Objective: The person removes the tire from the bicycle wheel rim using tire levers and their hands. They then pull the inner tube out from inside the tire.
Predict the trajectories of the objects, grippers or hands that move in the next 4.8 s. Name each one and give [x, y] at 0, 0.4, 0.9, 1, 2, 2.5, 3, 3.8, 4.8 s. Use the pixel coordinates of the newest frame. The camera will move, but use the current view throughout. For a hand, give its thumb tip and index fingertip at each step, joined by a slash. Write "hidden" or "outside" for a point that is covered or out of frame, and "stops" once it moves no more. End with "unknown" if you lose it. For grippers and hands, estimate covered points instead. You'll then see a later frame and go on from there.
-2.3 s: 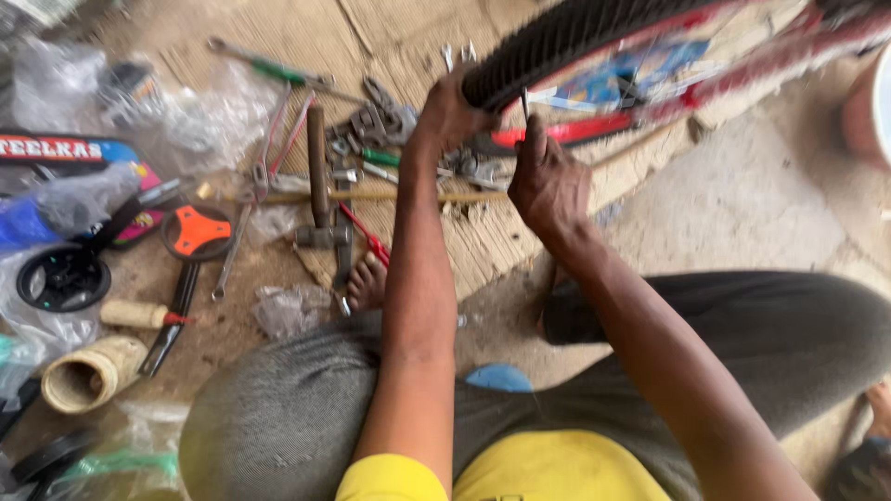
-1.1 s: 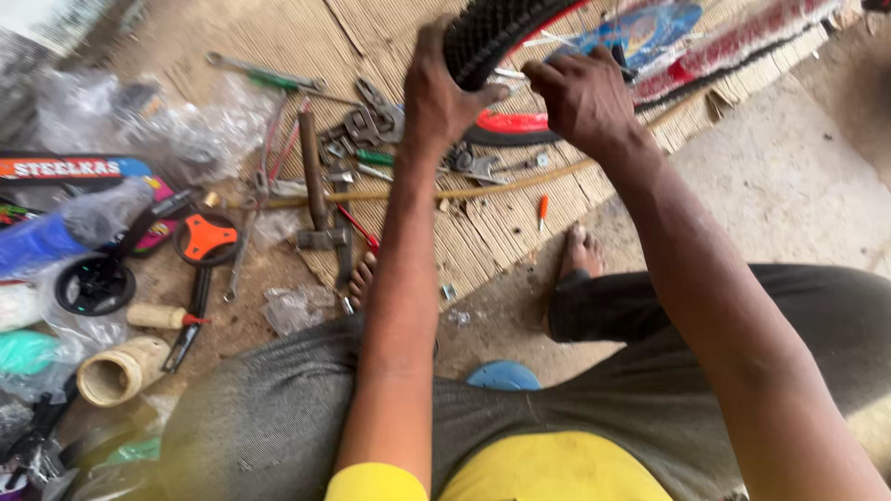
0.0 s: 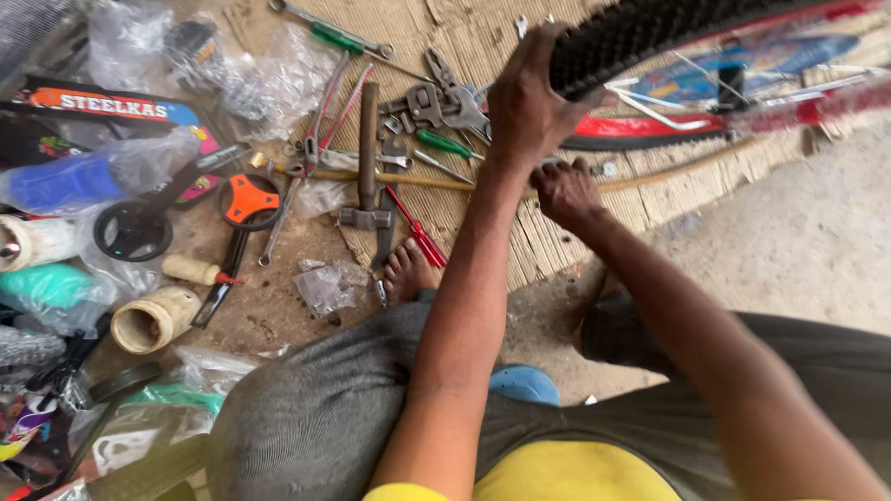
bicycle wheel with red rim and black knobby tire: [696, 63] [727, 76] [743, 89] [746, 86] [722, 82] [737, 86] [744, 99] [749, 87] [727, 94]
long green-handled screwdriver: [462, 150] [584, 193] outside outside [776, 142] [693, 107] outside outside [511, 299]
bent metal tire lever: [654, 114] [654, 114] [654, 114] [654, 114] [654, 114] [654, 114] [654, 114] [654, 114] [619, 108]
left hand: [618, 100]/[568, 33] [618, 96]/[571, 36] [624, 101]/[576, 44] [625, 98]/[578, 42] [625, 102]/[579, 55] [620, 93]/[579, 49] [618, 103]/[573, 57] [609, 110]/[565, 65] [604, 105]/[559, 58]
right hand: [541, 187]/[536, 177] [576, 257]/[586, 245] [747, 177]/[747, 150] [820, 147]/[822, 127] unknown

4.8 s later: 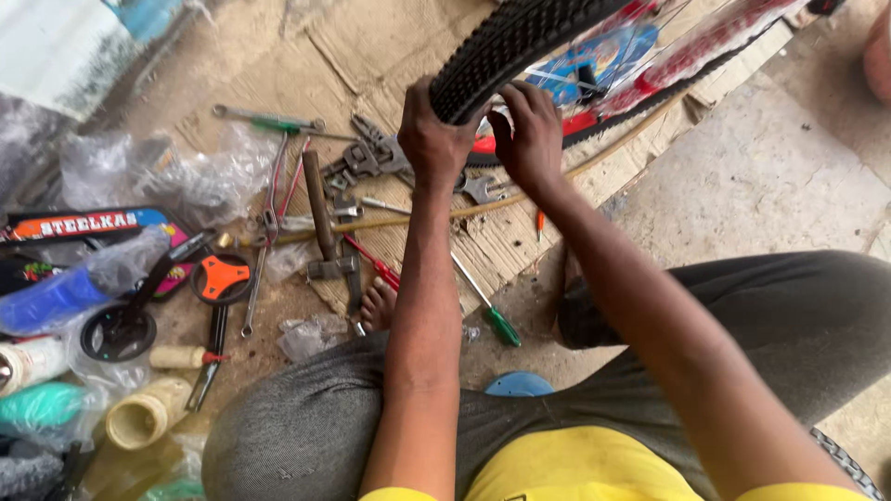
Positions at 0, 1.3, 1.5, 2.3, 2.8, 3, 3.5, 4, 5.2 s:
bicycle wheel with red rim and black knobby tire: [574, 67] [543, 80] [535, 86] [573, 71] [644, 33] [651, 34] [662, 39] [671, 50] [560, 66]
bent metal tire lever: [498, 100] hidden hidden [557, 82] [608, 46] [610, 48] [599, 65] hidden hidden
left hand: [489, 103]/[438, 76] [497, 93]/[474, 44] [506, 79]/[499, 39] [503, 7]/[488, 7] [635, 8]/outside [631, 18]/outside [640, 9]/outside [626, 13]/outside [447, 138]/[413, 88]
right hand: [497, 120]/[503, 98] [566, 72]/[571, 70] [532, 13]/[528, 3] [558, 85]/[548, 76] [566, 54]/[553, 70] [574, 54]/[559, 67] [544, 80]/[549, 83] [521, 127]/[521, 112] [630, 55]/[621, 70]

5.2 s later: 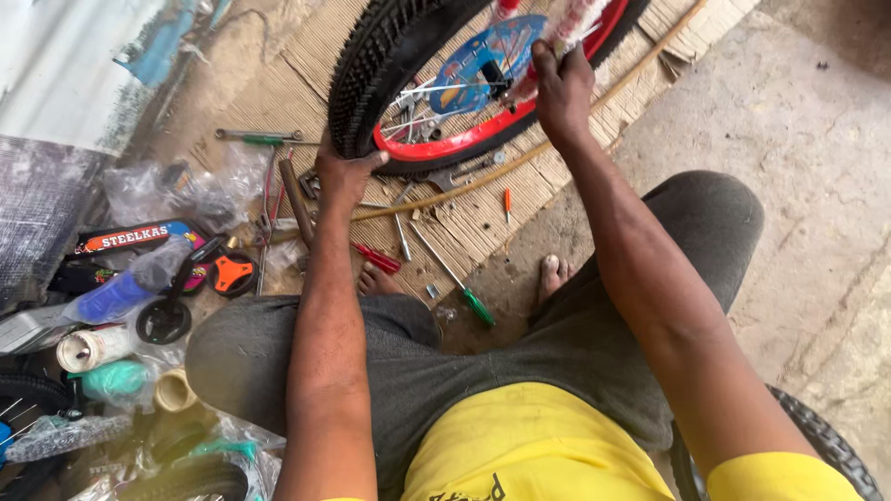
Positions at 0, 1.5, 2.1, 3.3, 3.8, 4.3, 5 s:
bicycle wheel with red rim and black knobby tire: [480, 70] [472, 88] [472, 56] [493, 64] [503, 38] [496, 50] [497, 51]
left hand: [391, 155]/[357, 119] [436, 88]/[413, 49] [476, 26]/outside [504, 64]/[437, 8] [406, 139]/[380, 115] [496, 35]/outside [497, 25]/[461, 2]
right hand: [546, 43]/[551, 57] [478, 32]/[480, 27] [462, 62]/[458, 64] [417, 172]/[407, 158] [403, 147]/[411, 146] [434, 88]/[429, 70] [428, 166]/[423, 155]

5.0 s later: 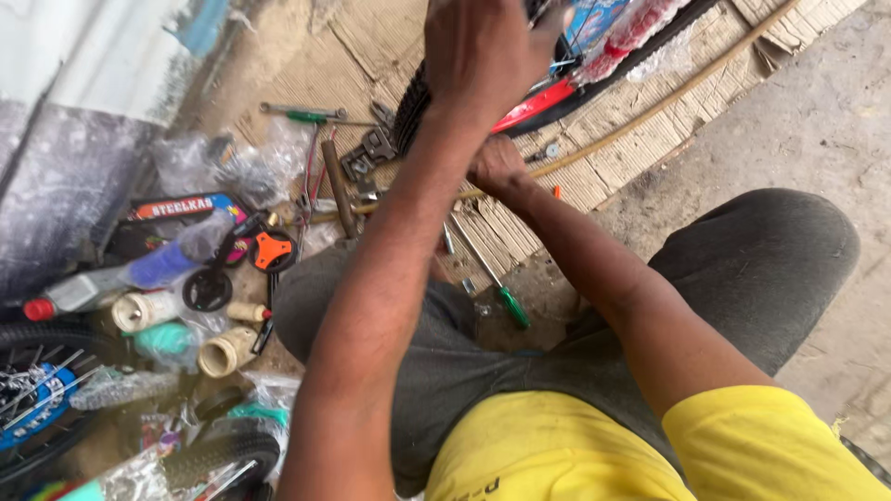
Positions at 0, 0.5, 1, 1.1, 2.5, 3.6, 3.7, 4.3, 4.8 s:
bicycle wheel with red rim and black knobby tire: [557, 42] [555, 27] [554, 44] [551, 56] [530, 28] [536, 41] [532, 47] [541, 56] [551, 62]
black rubber inner tube: hidden hidden hidden [529, 136] [503, 118] [506, 130] [504, 132] [495, 153] [488, 154]
bent metal tire lever: hidden [450, 125] [471, 214] [475, 229] [465, 228] stops
left hand: [561, 12]/outside [455, 91]/[414, 55] [505, 43]/[453, 7] [509, 61]/[453, 22] [491, 46]/[426, 4] [486, 45]/[435, 8] [488, 52]/[434, 20] [492, 79]/[433, 48] [468, 45]/[455, 65]
right hand: [464, 154]/[459, 141] [447, 143]/[449, 137] [452, 172]/[453, 168] [466, 193]/[470, 187] [434, 157]/[439, 147] [421, 159]/[424, 136] [417, 160]/[418, 138] [489, 172]/[491, 172] [513, 152]/[531, 115]

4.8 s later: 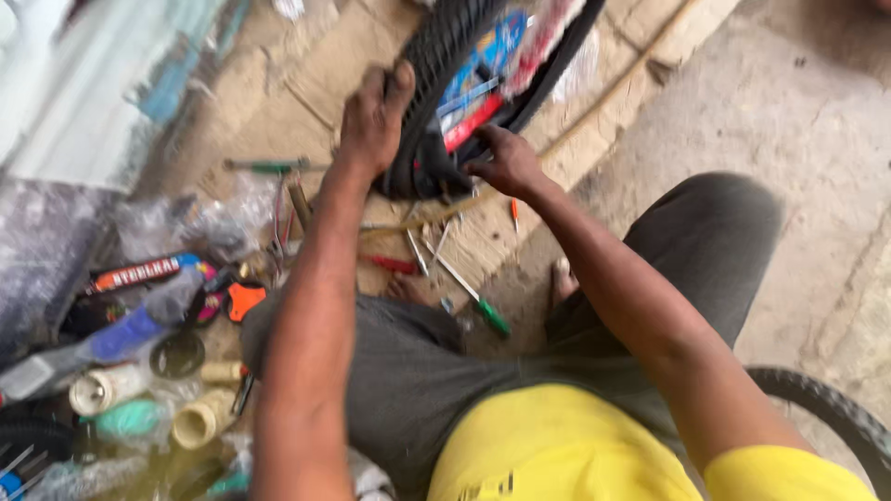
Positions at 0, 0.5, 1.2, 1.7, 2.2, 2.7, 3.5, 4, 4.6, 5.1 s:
bicycle wheel with red rim and black knobby tire: [480, 77] [481, 76] [492, 67] [492, 80] [481, 85] [475, 79] [482, 76] [499, 72] [468, 80] [463, 88]
black rubber inner tube: [445, 170] [485, 136] [527, 123] [547, 118] [564, 116] [565, 105] [565, 105] [565, 105] [503, 149] [496, 197]
left hand: [406, 70]/[401, 94] [423, 71]/[444, 91] [416, 62]/[442, 83] [434, 69]/[450, 92] [415, 57]/[425, 78] [425, 198]/[377, 168] [410, 166]/[378, 153] [443, 124]/[406, 123] [443, 88]/[386, 62] [397, 136]/[349, 99]
right hand: [469, 168]/[479, 133] [449, 162]/[455, 157] [496, 125]/[488, 104] [504, 88]/[482, 74] [521, 110]/[525, 94] [552, 51]/[526, 72] [554, 40]/[538, 57] [547, 56]/[536, 61] [473, 96]/[482, 114] [495, 185]/[495, 180]

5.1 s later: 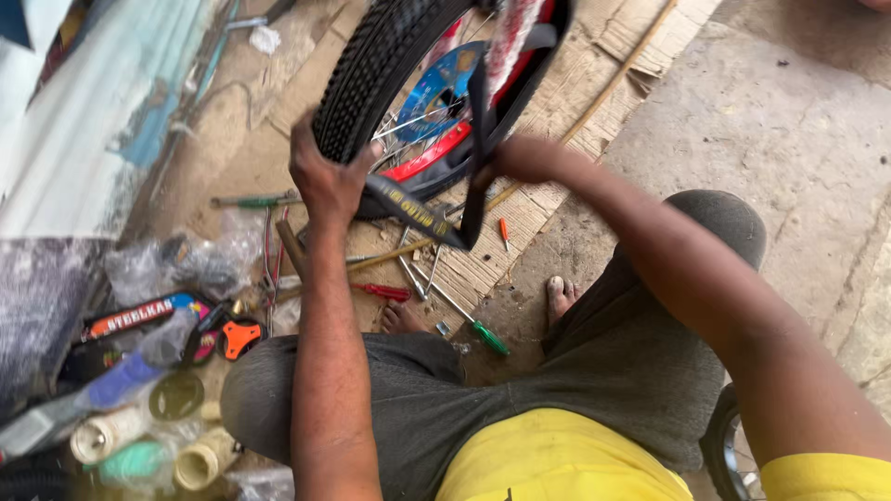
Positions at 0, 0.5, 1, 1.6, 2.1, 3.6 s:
bicycle wheel with red rim and black knobby tire: [439, 90] [440, 92] [432, 86] [427, 102] [419, 74] [418, 83]
black rubber inner tube: [473, 209] [462, 174] [467, 128] [477, 127] [472, 113] [478, 103]
left hand: [375, 144]/[323, 110] [373, 198]/[359, 191] [432, 31]/outside [428, 67]/[385, 49] [425, 50]/outside [403, 54]/[353, 29]
right hand: [481, 185]/[481, 179] [476, 80]/[488, 83] [484, 73]/[490, 77] [487, 118]/[499, 101] [455, 115]/[467, 81] [496, 109]/[503, 104]

